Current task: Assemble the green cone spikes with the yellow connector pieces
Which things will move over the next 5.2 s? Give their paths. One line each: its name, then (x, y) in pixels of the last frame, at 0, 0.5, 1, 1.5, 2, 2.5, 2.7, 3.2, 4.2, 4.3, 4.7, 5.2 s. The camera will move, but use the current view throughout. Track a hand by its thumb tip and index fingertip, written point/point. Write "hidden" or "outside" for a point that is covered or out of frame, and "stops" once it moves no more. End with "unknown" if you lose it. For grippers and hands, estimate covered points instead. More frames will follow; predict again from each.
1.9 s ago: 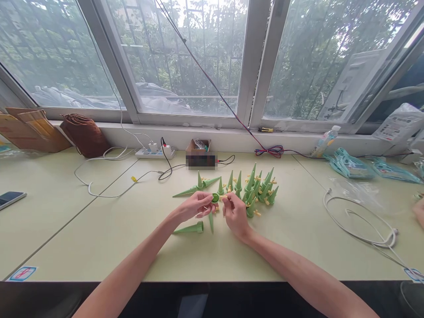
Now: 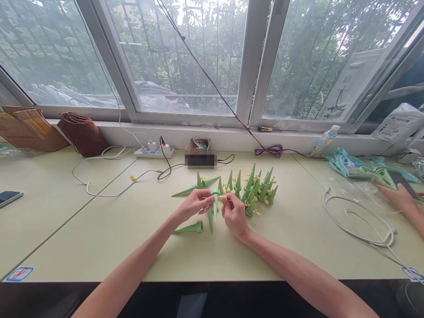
green cone spike: (215, 202) (214, 196) (214, 196) (215, 198) (214, 196) (217, 196) (217, 196) (214, 203) (213, 206) (210, 205) (206, 204) (205, 204)
left hand: (216, 198)/(209, 207) (216, 200)/(215, 200) (210, 189)/(211, 202) (213, 196)/(214, 204) (214, 199)/(215, 203) (211, 199)/(220, 196) (214, 196)/(219, 190) (215, 194)/(215, 200) (215, 195)/(219, 191) (214, 193)/(218, 190) (213, 191)/(214, 188) (213, 193)/(211, 190)
right hand: (223, 197)/(223, 206) (222, 197)/(222, 206) (223, 197)/(223, 205) (222, 198)/(221, 207) (221, 199)/(223, 208) (223, 197)/(224, 207) (225, 195)/(225, 204) (222, 199)/(222, 208) (220, 198)/(219, 207) (221, 197)/(219, 206) (219, 200)/(215, 199) (219, 204)/(216, 193)

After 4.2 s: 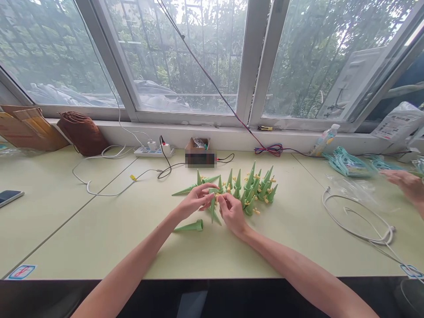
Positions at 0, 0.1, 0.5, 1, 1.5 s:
green cone spike: (213, 205) (210, 204) (206, 203) stops
right hand: (220, 196)/(218, 205) (221, 195)/(219, 205) (219, 199)/(215, 198) (219, 203)/(216, 192) (222, 204)/(214, 195)

